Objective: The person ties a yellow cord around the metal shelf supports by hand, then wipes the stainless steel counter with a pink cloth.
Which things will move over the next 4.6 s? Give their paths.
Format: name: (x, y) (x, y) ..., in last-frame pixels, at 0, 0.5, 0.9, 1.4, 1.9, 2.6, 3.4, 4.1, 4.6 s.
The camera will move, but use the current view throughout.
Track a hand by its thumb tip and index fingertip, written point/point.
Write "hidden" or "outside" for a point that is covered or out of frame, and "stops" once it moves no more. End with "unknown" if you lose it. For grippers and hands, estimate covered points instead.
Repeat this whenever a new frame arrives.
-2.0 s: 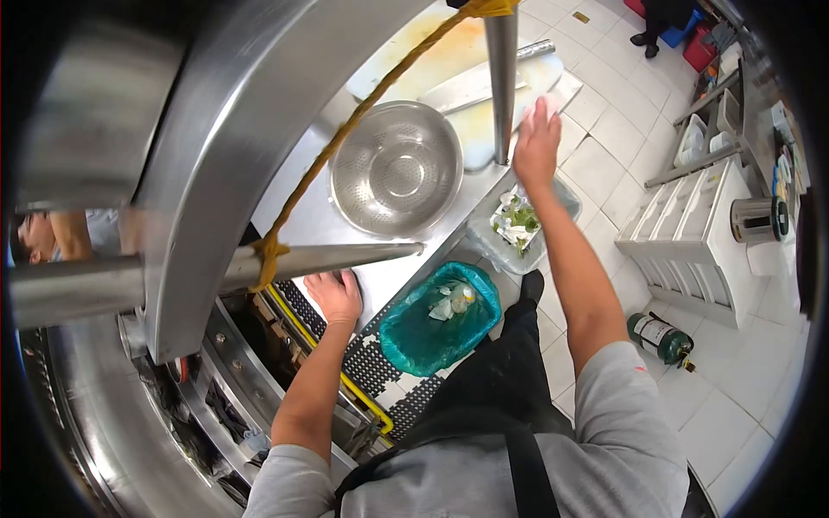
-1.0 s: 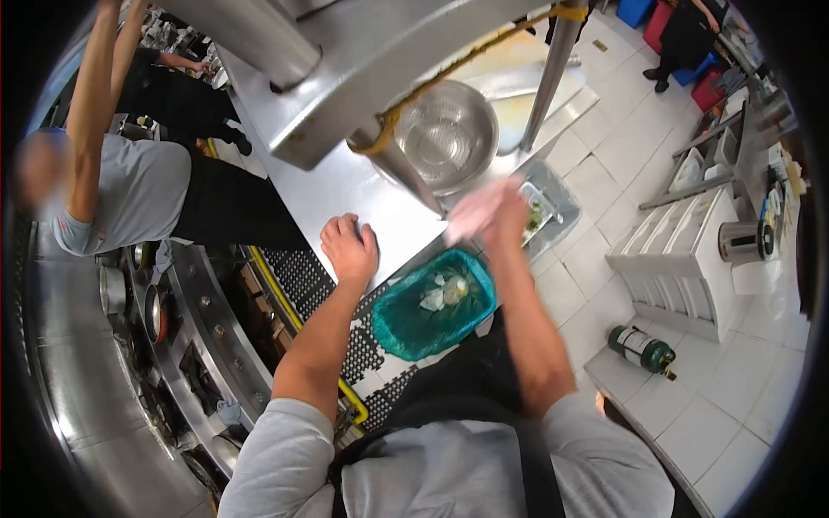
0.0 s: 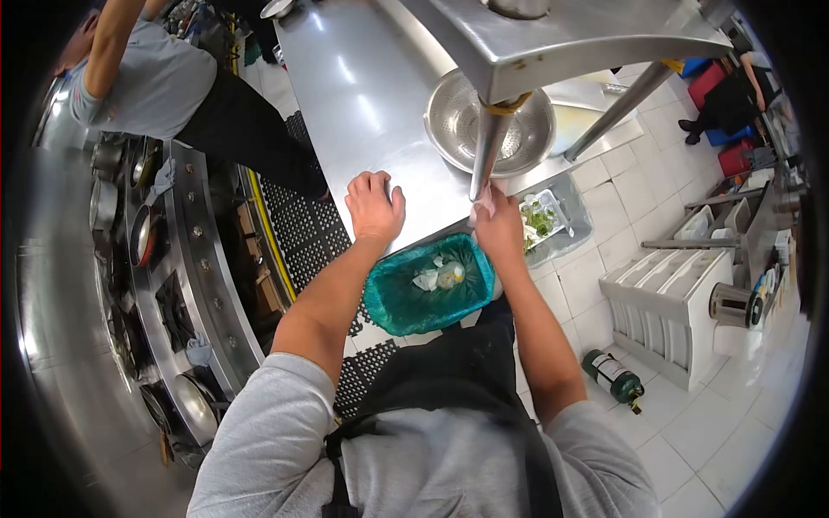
pink cloth: (483, 203) (448, 211) (453, 222) (429, 204) (431, 204) (364, 237) (315, 99) (379, 296) (321, 265)
left hand: (396, 192)/(386, 178) (396, 192)/(386, 178) (396, 192)/(385, 179) (393, 191)/(384, 178) (433, 247)/(429, 210) (373, 266)/(357, 234) (320, 95)/(297, 93) (384, 298)/(369, 290) (337, 282)/(314, 261)
right hand: (481, 210)/(492, 187) (449, 230)/(462, 196) (454, 240)/(466, 197) (426, 220)/(433, 193) (440, 234)/(443, 215) (417, 224)/(416, 206) (403, 200)/(411, 180) (399, 212)/(410, 193) (530, 301)/(535, 296)

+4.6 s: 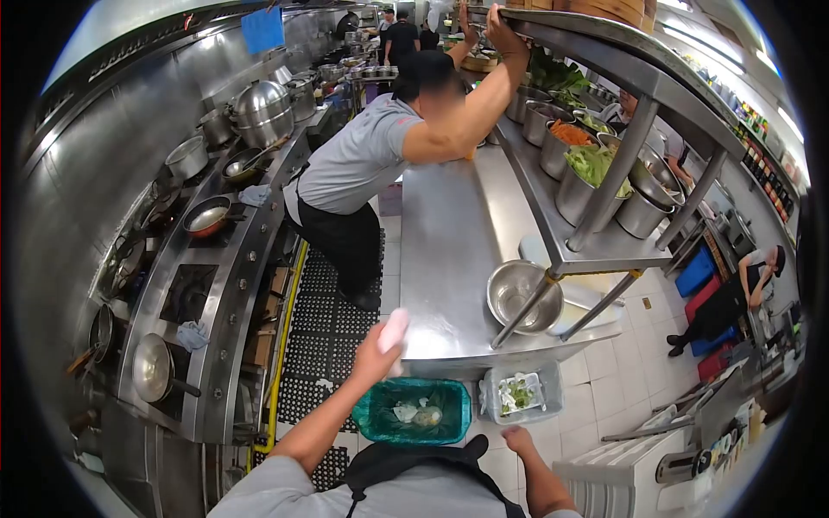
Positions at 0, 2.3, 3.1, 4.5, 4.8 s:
pink cloth: (394, 333) (474, 328) stops
left hand: (400, 348)/(388, 329) (358, 434)/(357, 437) (334, 465)/(336, 463) (436, 341)/(432, 332) (440, 340)/(433, 331)

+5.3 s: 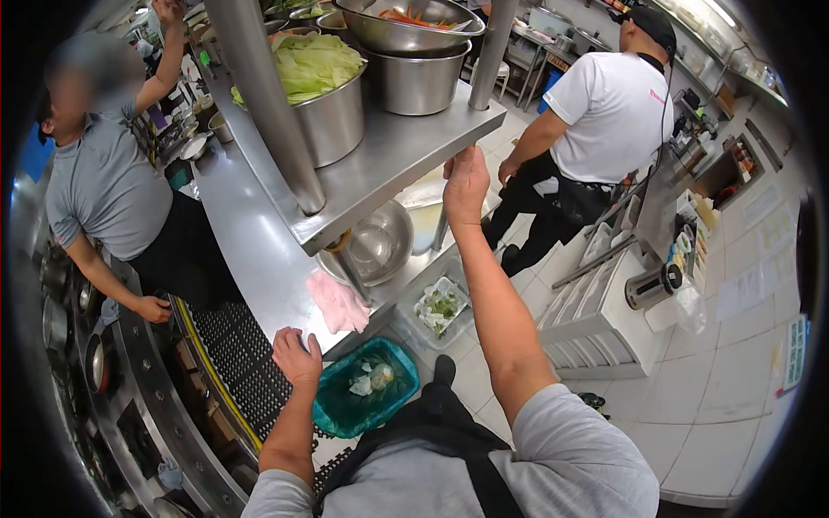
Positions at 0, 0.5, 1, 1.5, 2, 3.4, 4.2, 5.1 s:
left hand: (310, 339)/(298, 335) (310, 341)/(297, 335) (309, 341)/(295, 336) (305, 335)/(286, 326) (302, 333)/(283, 323) (302, 332)/(283, 323) (303, 334)/(285, 323) (302, 336)/(279, 315)
right hand: (468, 145)/(452, 160) (457, 153)/(455, 160) (451, 151)/(452, 155) (454, 151)/(458, 145) (463, 150)/(465, 150) (470, 156)/(475, 151) (453, 153)/(456, 147) (452, 146)/(457, 148)

